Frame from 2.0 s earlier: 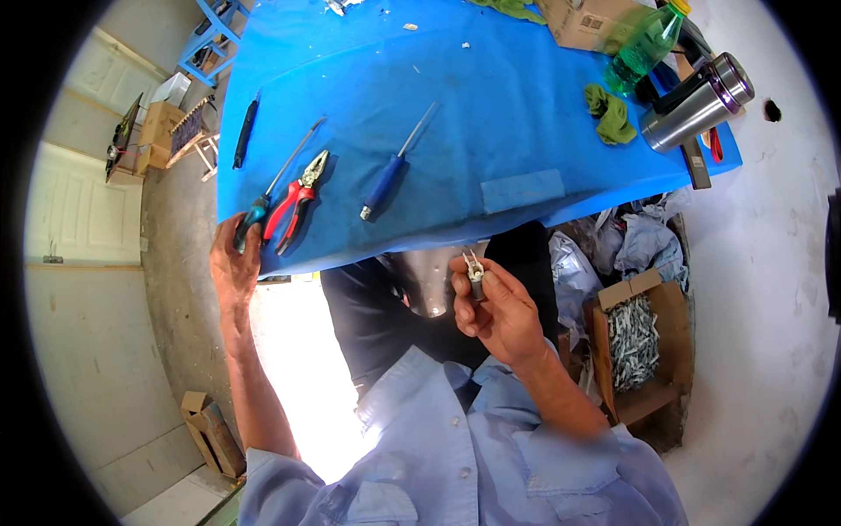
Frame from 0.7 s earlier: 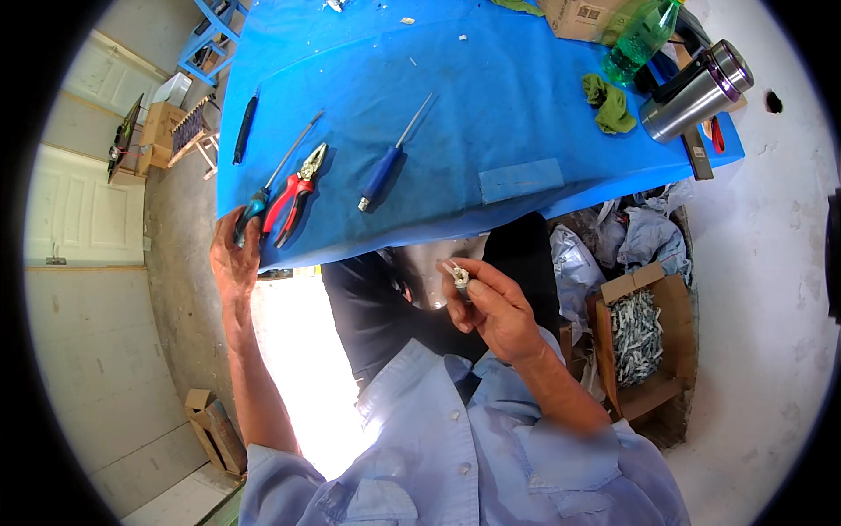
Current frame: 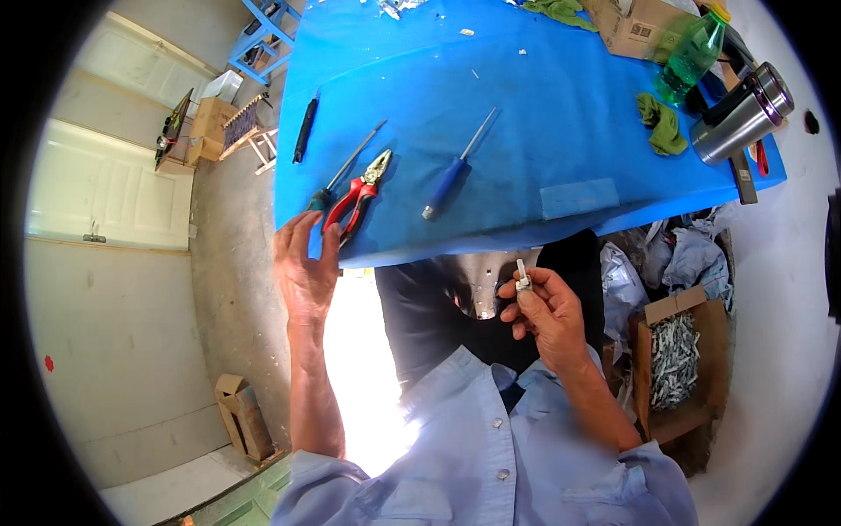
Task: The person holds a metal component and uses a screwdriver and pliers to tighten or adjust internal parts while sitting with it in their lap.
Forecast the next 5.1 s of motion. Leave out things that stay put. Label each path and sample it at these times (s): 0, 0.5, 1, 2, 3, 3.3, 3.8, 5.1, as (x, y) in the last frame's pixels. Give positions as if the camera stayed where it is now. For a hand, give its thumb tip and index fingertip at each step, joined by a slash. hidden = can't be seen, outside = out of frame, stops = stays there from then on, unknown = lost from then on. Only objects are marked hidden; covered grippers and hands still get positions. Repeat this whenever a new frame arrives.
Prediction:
red and black pliers: (360, 192) (357, 193) (360, 195) (531, 322) (463, 331) (467, 329) (463, 328) (448, 322)
small metal component: (524, 283) (524, 284) (533, 279) (540, 276) (523, 301) (517, 301) (517, 301) (518, 285)
left hand: (332, 229)/(316, 215) (354, 230)/(344, 219) (357, 230)/(348, 221) (526, 371)/(513, 353) (470, 366)/(469, 318) (471, 358)/(468, 314) (462, 350)/(456, 319) (451, 345)/(439, 321)
right hand: (524, 291)/(516, 276) (521, 297)/(517, 272) (531, 289)/(524, 271) (542, 275)/(528, 268) (509, 309)/(514, 287) (506, 308)/(509, 286) (508, 307)/(509, 287) (520, 289)/(507, 279)

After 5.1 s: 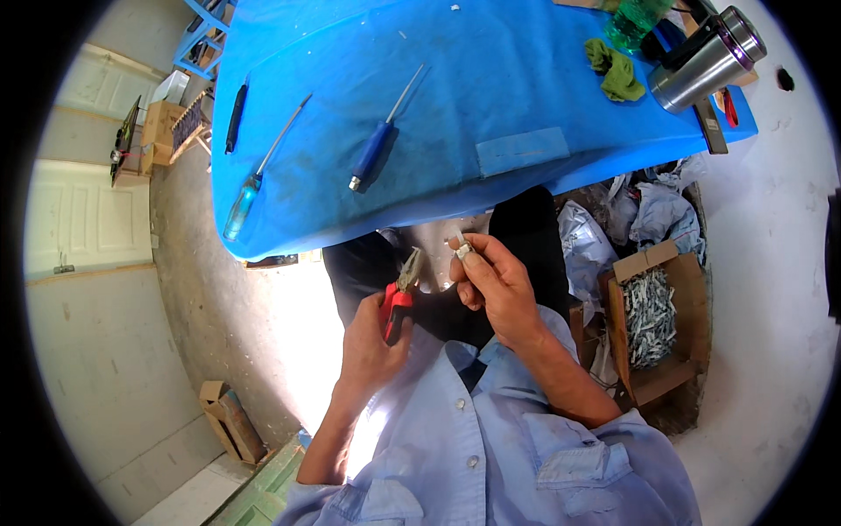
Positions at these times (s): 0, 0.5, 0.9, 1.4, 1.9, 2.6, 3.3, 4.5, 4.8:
red and black pliers: (399, 299) (418, 312) (421, 313) (432, 318) (419, 306) (409, 289) (403, 296) stops
small metal component: (465, 252) (460, 260) (459, 263) (458, 264) (463, 251) (456, 253) (452, 257) stops
left hand: (404, 323)/(388, 299) (425, 341)/(417, 311) (427, 344)/(418, 305) (434, 351)/(430, 312) (422, 340)/(414, 295) (404, 319)/(389, 271) (392, 326)/(383, 274) (388, 318)/(376, 274) (383, 326)/(379, 280)
right hand: (467, 257)/(452, 246) (462, 270)/(448, 251) (461, 269)/(448, 251) (464, 265)/(448, 256) (470, 250)/(453, 245) (457, 261)/(450, 250) (452, 271)/(445, 257) (451, 275)/(438, 258) (452, 278)/(442, 257)

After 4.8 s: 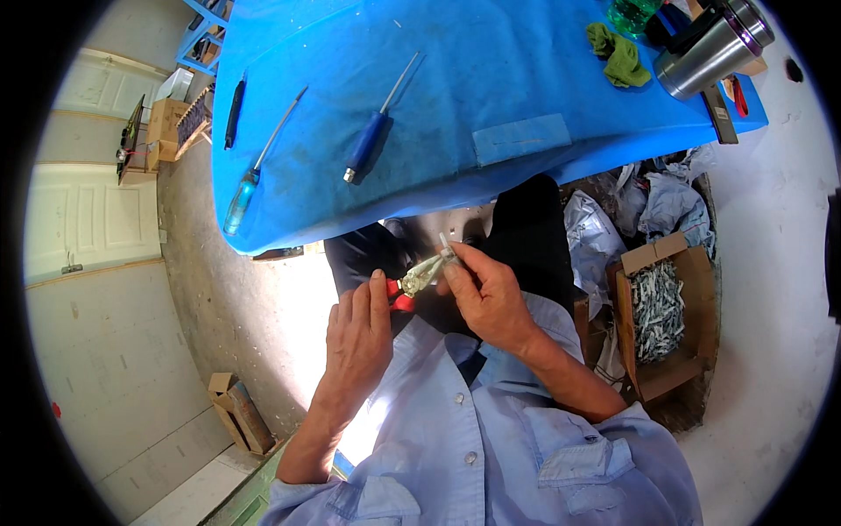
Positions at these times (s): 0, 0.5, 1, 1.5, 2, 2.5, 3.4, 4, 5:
red and black pliers: (398, 292) (431, 323) (399, 300) (376, 284) (294, 191) stops
small metal component: (448, 255) (464, 246) (467, 260) (472, 269) (481, 264) (471, 270) (448, 282) (442, 287) (450, 294)
left hand: (382, 318)/(377, 272) (431, 343)/(429, 317) (408, 324)/(397, 289) (385, 309)/(364, 273) (312, 213)/(277, 186) (307, 206)/(275, 181) (431, 277)/(420, 284) (428, 270)/(413, 288) (421, 283)/(407, 305)
right hand: (450, 270)/(440, 249) (463, 254)/(462, 227) (472, 261)/(451, 251) (479, 260)/(449, 257) (493, 252)/(467, 260) (480, 248)/(453, 272) (450, 279)/(443, 274) (449, 284)/(442, 281) (443, 310)/(438, 286)

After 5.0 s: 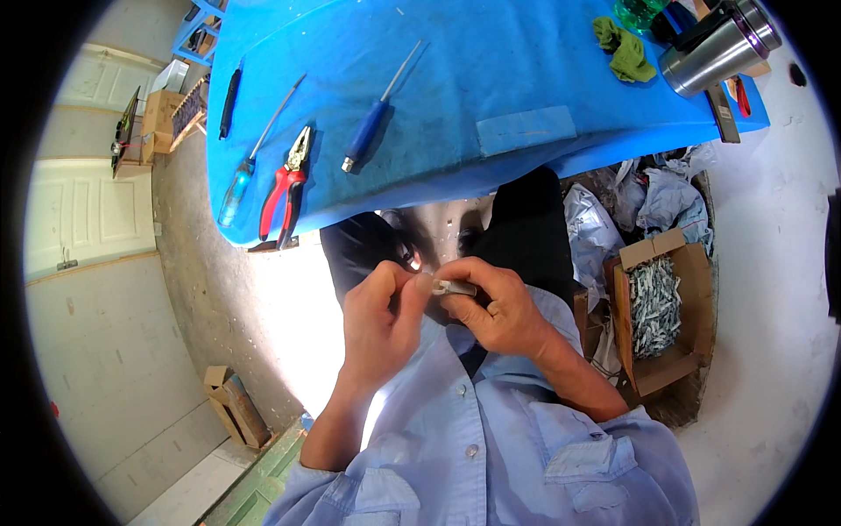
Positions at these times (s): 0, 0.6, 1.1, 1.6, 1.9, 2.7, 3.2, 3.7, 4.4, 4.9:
small metal component: (451, 287) (449, 290) (449, 282) (444, 287) (443, 290) (441, 288) (443, 284) (446, 281) (452, 278) (466, 276)
left hand: (421, 276)/(407, 298) (419, 283)/(409, 302) (427, 293)/(424, 293) (416, 294)/(412, 287) (410, 291)/(410, 284) (410, 286)/(410, 278) unknown
right hand: (444, 303)/(438, 278) (442, 302)/(437, 275) (449, 294)/(440, 263) (441, 302)/(438, 269) (438, 306)/(434, 276) (436, 305)/(434, 278) (439, 300)/(439, 273) (438, 299)/(439, 270) (442, 296)/(447, 265) (455, 288)/(464, 262)

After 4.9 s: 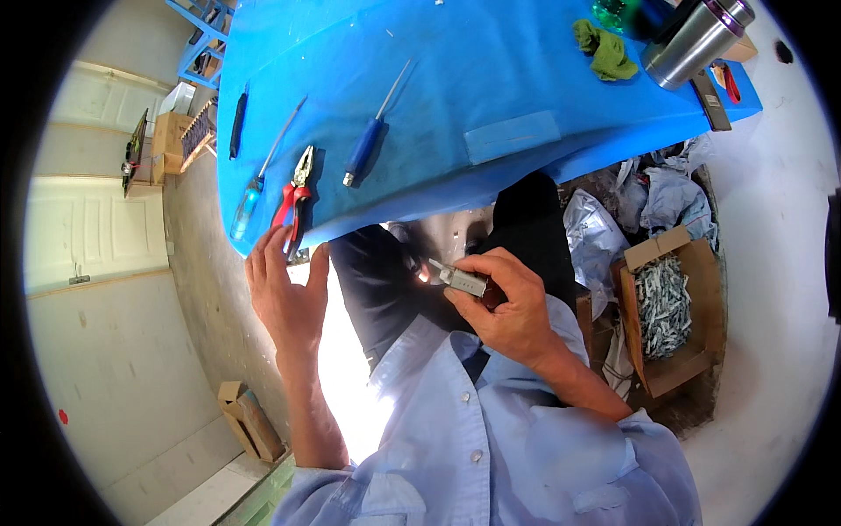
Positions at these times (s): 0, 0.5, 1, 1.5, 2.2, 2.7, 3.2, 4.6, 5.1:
red and black pliers: (296, 197) (296, 191) (293, 260) (474, 350) (517, 361) (483, 354) (473, 351) (430, 340) (417, 337)
small metal component: (463, 280) (516, 285) (587, 289) (639, 300) (646, 307) (582, 351) (558, 339) (522, 328) (512, 332)
left hand: (319, 249)/(289, 228) (303, 234)/(274, 196) (334, 301)/(322, 262) (481, 389)/(496, 346) (521, 405)/(525, 349) (479, 384)/(474, 340) (470, 379)/(458, 332) (416, 361)/(427, 325) (398, 356)/(409, 320)
right hand: (452, 292)/(460, 266) (494, 297)/(508, 269) (560, 302)/(581, 266) (630, 324)/(632, 263) (638, 330)/(639, 272) (564, 353)/(586, 322) (550, 341)/(545, 314) (521, 340)/(492, 311) (517, 350)/(484, 323)

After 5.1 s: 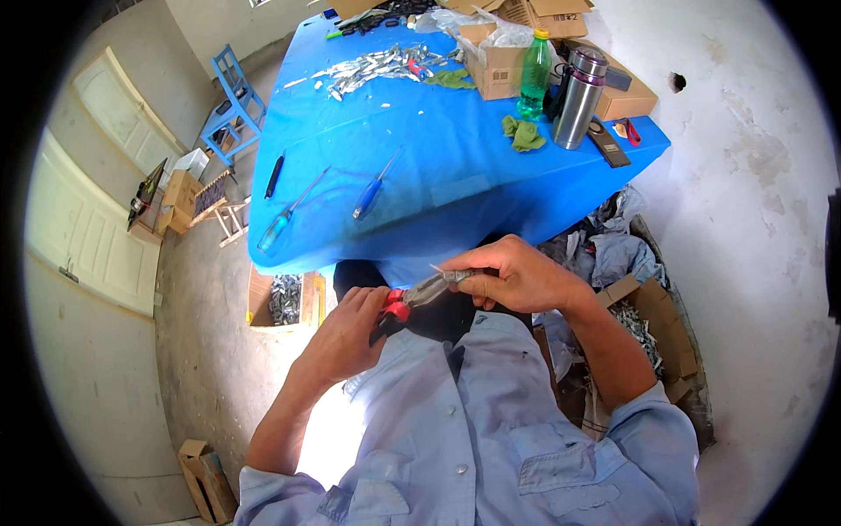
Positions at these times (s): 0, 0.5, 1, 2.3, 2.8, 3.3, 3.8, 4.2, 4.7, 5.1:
red and black pliers: (396, 308) (402, 305) (405, 301) (408, 304) (409, 310) (409, 324) (387, 314) (398, 313) (357, 301) (360, 293)
left hand: (379, 333)/(391, 291) (408, 333)/(404, 295) (409, 326)/(396, 286) (407, 329)/(395, 289) (405, 339)/(402, 301) (410, 352)/(412, 326) (400, 338)/(399, 319) (407, 335)/(396, 305) (376, 313)/(365, 280) (372, 307)/(360, 275)
right hand: (465, 285)/(442, 273) (454, 271)/(441, 255) (452, 269)/(452, 250) (452, 279)/(446, 265) (451, 286)/(443, 270) (449, 292)/(438, 273) (473, 261)/(448, 260) (480, 253)/(444, 267) (480, 254)/(445, 282) (474, 260)/(453, 296)

